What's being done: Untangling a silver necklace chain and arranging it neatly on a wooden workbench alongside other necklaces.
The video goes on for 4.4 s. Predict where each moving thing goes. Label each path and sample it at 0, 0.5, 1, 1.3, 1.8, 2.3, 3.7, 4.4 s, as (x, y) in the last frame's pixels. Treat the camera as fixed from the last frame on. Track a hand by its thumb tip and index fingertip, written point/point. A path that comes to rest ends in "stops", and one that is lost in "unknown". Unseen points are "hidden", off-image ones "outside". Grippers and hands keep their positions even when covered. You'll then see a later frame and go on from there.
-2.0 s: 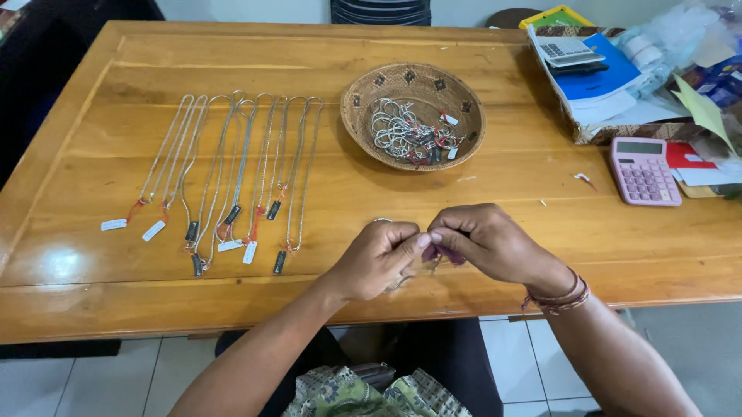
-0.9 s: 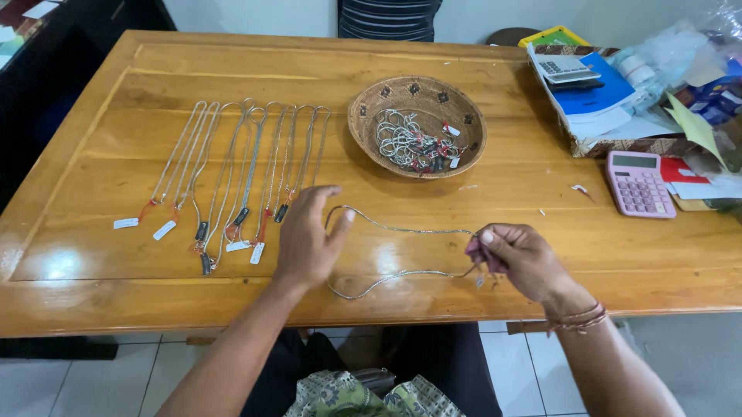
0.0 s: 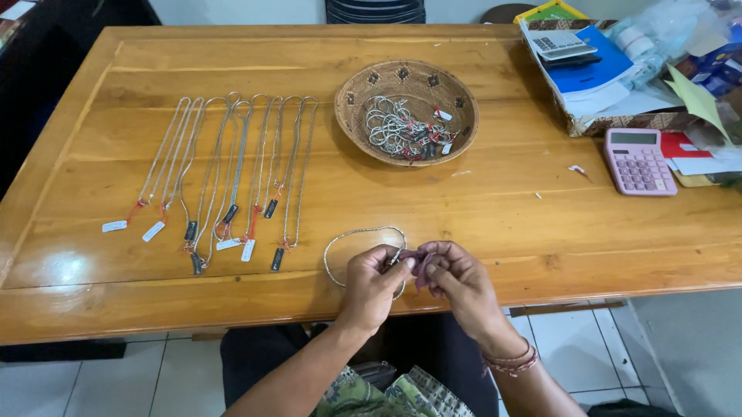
silver chain necklace with white tag: (365, 232) (366, 232) (363, 231) (362, 231) (364, 230) (360, 233) (388, 288) hidden
purple polishing cloth: (425, 269) (419, 270) (418, 275) (402, 264) (402, 265) (402, 274) (396, 306) (400, 293)
left hand: (412, 260)/(413, 258) (408, 257)/(408, 264) (404, 275)/(403, 270) (389, 276)/(400, 295) (389, 271)/(377, 280) (373, 268)/(373, 273) (390, 281)/(374, 285) (390, 279)/(377, 285)
right hand: (428, 268)/(421, 249) (427, 267)/(425, 254) (431, 269)/(431, 272) (415, 279)/(407, 264) (410, 269)/(410, 259) (409, 267)/(403, 260) (401, 287)/(397, 297) (403, 282)/(397, 291)

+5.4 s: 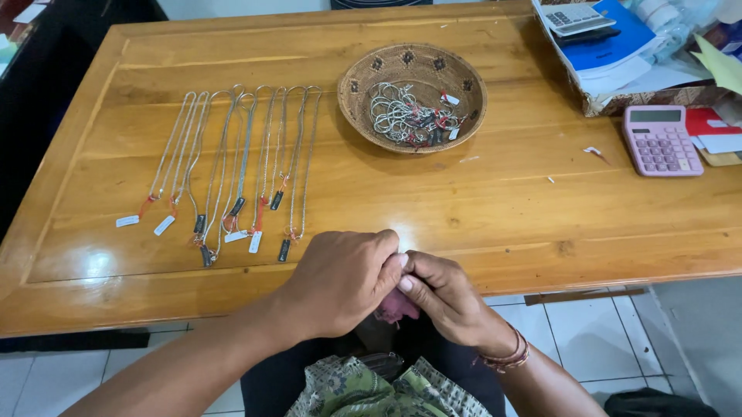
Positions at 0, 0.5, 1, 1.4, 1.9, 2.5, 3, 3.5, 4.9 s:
silver chain necklace with white tag: hidden hidden (381, 261) (392, 267) (397, 279) (407, 241) (418, 218) (401, 221) (397, 252)
purple polishing cloth: (397, 305) (398, 306) (405, 300) (403, 294) (406, 306) (482, 220) (468, 207) (442, 225) (413, 234)
left hand: (404, 258)/(381, 267) (405, 258)/(386, 269) (403, 265)/(380, 266) (377, 265)/(371, 269) (394, 270)/(387, 278) (421, 177)/(406, 199) (431, 169)/(411, 191) (396, 175)/(387, 193) (391, 218)/(391, 242)
right hand: (399, 281)/(392, 295) (402, 276)/(399, 298) (403, 277)/(396, 301) (407, 285)/(392, 287) (402, 283)/(396, 304) (479, 200)/(471, 224) (457, 183)/(463, 214) (429, 204)/(437, 234) (418, 230)/(406, 226)

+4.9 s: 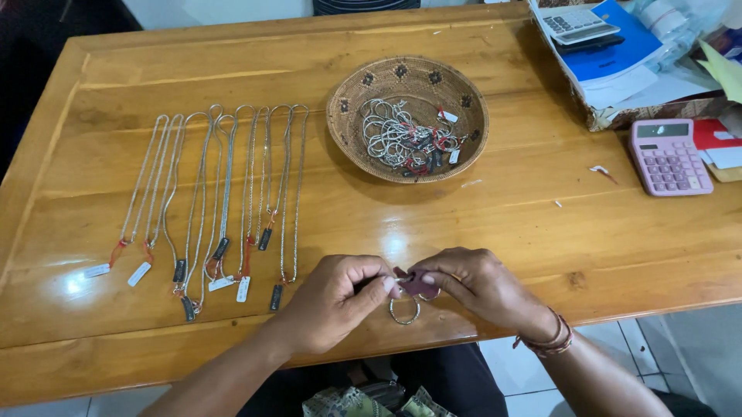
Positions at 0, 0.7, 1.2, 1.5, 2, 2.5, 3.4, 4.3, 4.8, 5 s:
silver chain necklace with white tag: (403, 310) (408, 316) (407, 318) (399, 307) (409, 300) (415, 297) (408, 330) (424, 320) (433, 314) (428, 336)
purple polishing cloth: (419, 284) (405, 289) (402, 294) (411, 292) (438, 278) (470, 257) (419, 313) (439, 332) (492, 306) (452, 316)
left hand: (397, 279)/(396, 301) (394, 282)/(367, 306) (393, 279)/(365, 308) (381, 293)/(349, 326) (394, 352)/(408, 314) (393, 290)/(400, 306) (411, 308)/(382, 327) (428, 317)/(400, 329) (383, 312)/(378, 325) (423, 319)/(440, 292)
right hand: (424, 281)/(410, 274) (412, 283)/(408, 282) (410, 287)/(402, 283) (414, 281)/(407, 279) (451, 272)/(434, 265) (477, 253)/(469, 244) (425, 311)/(418, 308) (430, 312)/(427, 324) (482, 288)/(486, 306) (441, 303)/(453, 322)

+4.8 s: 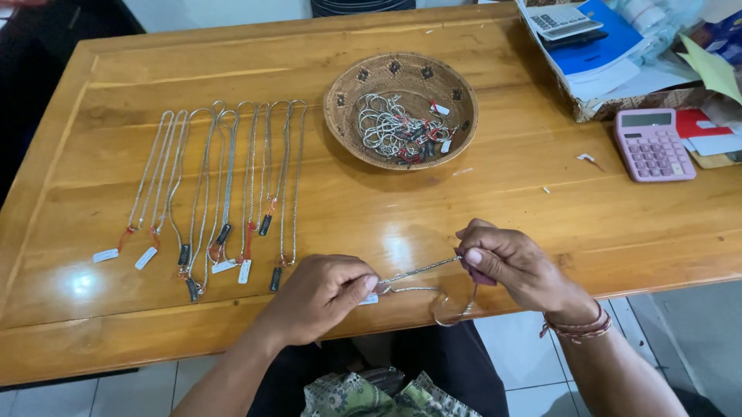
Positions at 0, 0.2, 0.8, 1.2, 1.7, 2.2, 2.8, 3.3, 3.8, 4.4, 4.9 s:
silver chain necklace with white tag: (424, 281) (418, 301) (413, 261) (416, 278) (412, 256) (414, 265) (410, 251) (407, 312) (368, 248) (345, 276) (335, 249)
purple polishing cloth: (480, 272) (441, 280) (520, 254) (461, 257) (516, 235) (481, 258) (465, 230) (442, 255) (469, 240) (375, 366) (340, 350)
left hand: (377, 279)/(374, 296) (414, 285)/(431, 262) (344, 262)/(335, 286) (416, 236)/(403, 277) (344, 254)/(335, 283) (389, 247)/(386, 281) (364, 239)/(361, 268) (396, 255)/(395, 278) (317, 186)/(318, 190) (299, 173)/(302, 163) (313, 152)/(323, 150)
right hand: (470, 255)/(475, 274) (431, 266)/(443, 287) (502, 231)/(511, 256) (438, 238)/(456, 267) (500, 213)/(507, 244) (458, 241)/(472, 266) (466, 214)/(460, 229) (416, 267)/(419, 243) (450, 242)/(454, 241) (358, 364)/(361, 359) (337, 349)/(335, 339)

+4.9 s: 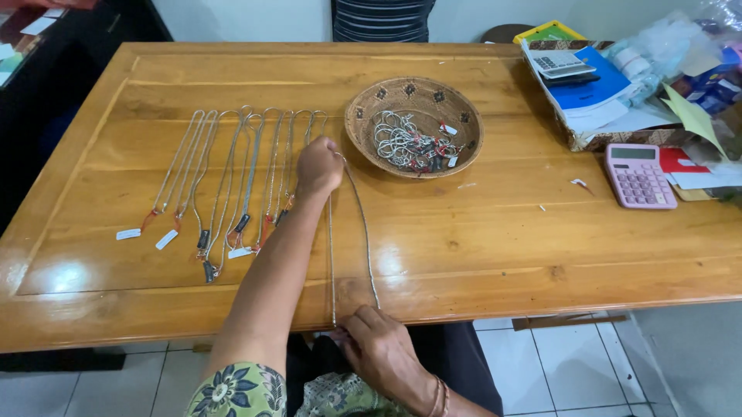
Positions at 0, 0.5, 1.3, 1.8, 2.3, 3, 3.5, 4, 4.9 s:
silver chain necklace with white tag: (351, 237) (342, 236) (331, 212) (321, 191) (320, 187) stops
purple polishing cloth: (345, 337) (370, 226) hidden hidden hidden hidden hidden hidden hidden
left hand: (330, 157)/(339, 156) (330, 294)/(334, 284) (351, 291)/(336, 268) (346, 283)/(331, 255) (349, 282)/(330, 252) (314, 229)/(301, 206) (312, 218)/(285, 190) (307, 216)/(287, 193) (339, 269)/(321, 239)
right hand: (343, 336)/(341, 326) (369, 225)/(365, 219) (326, 151)/(334, 154) (326, 125)/(328, 130) (309, 107)/(317, 116) (311, 107)/(323, 110) (305, 118)/(299, 122) (311, 103)/(302, 108) (321, 121)/(328, 124)

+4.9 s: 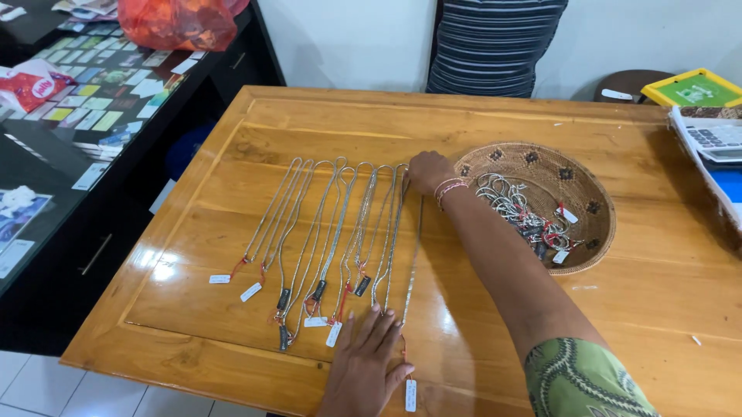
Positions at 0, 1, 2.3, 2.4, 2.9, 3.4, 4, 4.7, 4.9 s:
purple polishing cloth: hidden (519, 292) (598, 191) (618, 185) (711, 95) (732, 205) outside outside outside
thin silver chain with black tag: hidden hidden (568, 233) (585, 234) (612, 172) (628, 259) (653, 395) outside (508, 416)
woven basket of tangled chains: (531, 208) (531, 208) (531, 208) (531, 208) (531, 208) (531, 208) (535, 233) (592, 252) (592, 252)
right hand: (413, 179)/(420, 182) (525, 303)/(520, 287) (594, 203)/(612, 208) (608, 196)/(625, 204) (697, 89)/(708, 112) unknown

